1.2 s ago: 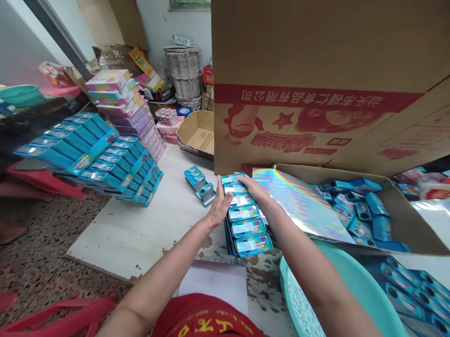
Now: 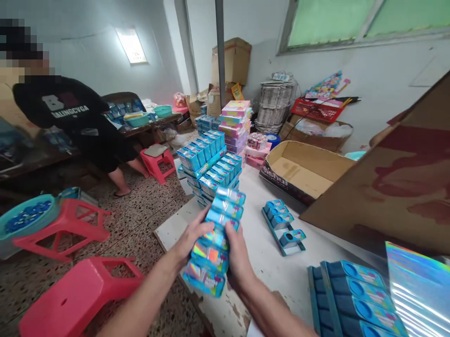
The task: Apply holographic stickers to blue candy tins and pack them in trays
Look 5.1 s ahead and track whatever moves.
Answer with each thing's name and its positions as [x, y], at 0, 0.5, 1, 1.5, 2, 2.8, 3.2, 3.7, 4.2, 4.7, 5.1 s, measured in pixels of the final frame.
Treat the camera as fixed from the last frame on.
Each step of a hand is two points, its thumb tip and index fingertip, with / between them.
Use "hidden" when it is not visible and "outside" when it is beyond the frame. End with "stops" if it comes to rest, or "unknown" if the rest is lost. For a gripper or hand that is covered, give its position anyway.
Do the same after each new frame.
tray of blue candy tins: [214, 241] [216, 159] [221, 154] stops
left hand: [215, 222]/[219, 208] [205, 140]/[198, 143] [193, 150]/[190, 148] [268, 327]/[267, 319] [281, 333]/outside outside outside outside outside/[277, 326] [272, 328]/[274, 324] [271, 322]/[275, 321]

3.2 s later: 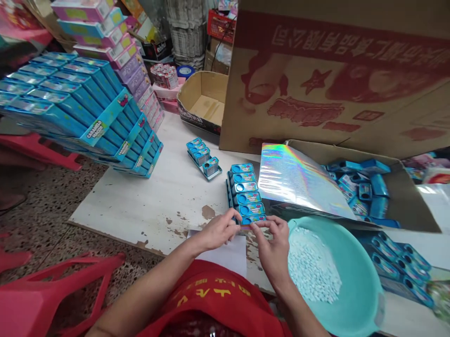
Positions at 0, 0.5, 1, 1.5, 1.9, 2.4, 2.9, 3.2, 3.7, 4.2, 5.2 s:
holographic sticker sheet: [221, 251] [221, 251] [219, 242] [217, 247] [216, 249] [222, 253] [222, 253] [222, 253] [222, 253] [216, 249] [207, 248]
holographic sticker: hidden hidden hidden hidden hidden [219, 243] [246, 211] stops
left hand: [241, 226]/[240, 223] [245, 219]/[238, 219] [205, 237]/[204, 228] [199, 231]/[202, 228] [199, 228]/[202, 226] [216, 242]/[218, 242] [238, 217]/[242, 210] [239, 207]/[239, 203] [215, 212]/[213, 208] [197, 230]/[198, 232] [196, 226]/[199, 225]
right hand: [255, 223]/[256, 225] [258, 217]/[263, 217] [254, 246]/[256, 240] [210, 234]/[206, 227] [207, 240]/[205, 237] [220, 241]/[222, 246] [252, 212]/[253, 217] [254, 205]/[256, 208] [267, 212]/[270, 207] [208, 235]/[203, 229] [212, 240]/[216, 244]

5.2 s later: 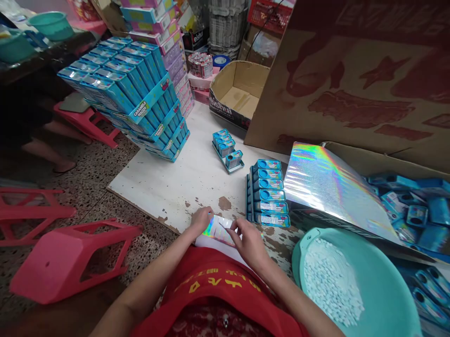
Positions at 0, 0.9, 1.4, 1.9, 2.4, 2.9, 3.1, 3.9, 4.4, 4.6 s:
holographic sticker sheet: [222, 234] [233, 241] [233, 241] [232, 238] [230, 238] [231, 242] [231, 242] [231, 242] [222, 232] [232, 238]
holographic sticker: [224, 226] [267, 192] stops
holographic sticker: hidden hidden hidden hidden hidden [225, 222] [249, 211] [264, 182] [269, 184] [269, 184]
left hand: [212, 212]/[215, 213] [260, 191]/[258, 186] [235, 200]/[232, 199] [208, 218]/[212, 218] [206, 217]/[209, 213] [222, 210]/[226, 209] [246, 211]/[244, 218] [254, 185]/[253, 181] [205, 222]/[207, 217] [203, 216]/[204, 216]
right hand: [229, 228]/[231, 232] [276, 190]/[278, 195] [286, 195]/[289, 191] [219, 222]/[216, 215] [212, 228]/[208, 225] [233, 219]/[237, 226] [259, 209]/[260, 213] [276, 178]/[281, 178] [236, 222]/[234, 221] [217, 220]/[214, 218]

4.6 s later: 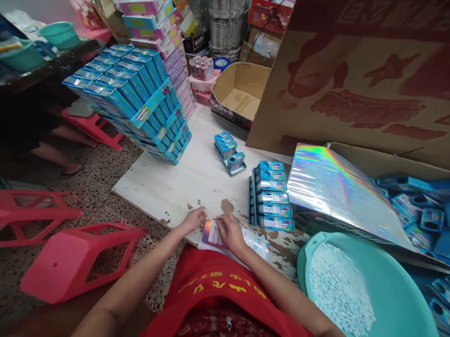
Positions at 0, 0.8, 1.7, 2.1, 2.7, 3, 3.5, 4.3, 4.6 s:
left hand: [205, 219]/[207, 219] [207, 218]/[207, 220] [208, 215]/[209, 219] [205, 214]/[207, 217] [206, 215]/[207, 218] [206, 215]/[207, 219] [205, 214]/[207, 219] [210, 209]/[213, 216] [216, 222]/[218, 220]
right hand: [219, 223]/[215, 221] [212, 228]/[208, 217] [213, 231]/[209, 220] [211, 228]/[208, 216] [211, 229]/[207, 221] [211, 229]/[207, 217] [211, 229]/[209, 215] [212, 224]/[211, 225] [213, 227]/[213, 229]

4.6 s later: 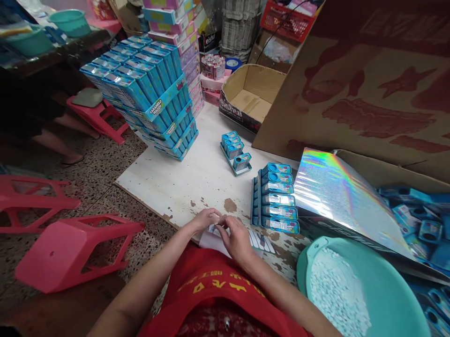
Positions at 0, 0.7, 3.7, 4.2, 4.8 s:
holographic sticker sheet: [238, 241] [238, 241] [185, 268] [199, 311] [217, 298]
holographic sticker: [217, 223] [268, 191] [278, 176] stops
left hand: [220, 219]/[222, 218] [266, 193]/[261, 195] [163, 241]/[164, 225] [174, 262]/[179, 234] [186, 253]/[188, 250]
right hand: [219, 224]/[219, 226] [279, 190]/[277, 193] [215, 263]/[216, 253] [237, 295]/[236, 278] [251, 277]/[252, 266]

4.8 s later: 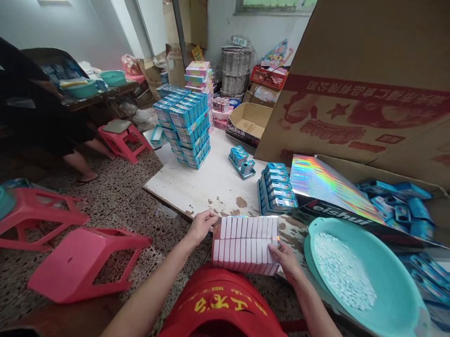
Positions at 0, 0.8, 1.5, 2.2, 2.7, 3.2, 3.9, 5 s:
holographic sticker sheet: [245, 244] [245, 245] [231, 254] [252, 311] hidden hidden hidden hidden
holographic sticker: hidden hidden hidden [269, 327] hidden hidden [295, 180] [273, 164]
left hand: [219, 218]/[218, 220] [229, 222]/[230, 228] [213, 236]/[212, 240] [228, 291]/[226, 300] unknown
right hand: [267, 243]/[267, 240] [233, 234]/[229, 224] [262, 288]/[262, 295] [277, 326]/[282, 332] [307, 328]/outside [322, 271]/[318, 280] [304, 178]/[303, 185] [277, 162]/[279, 164]

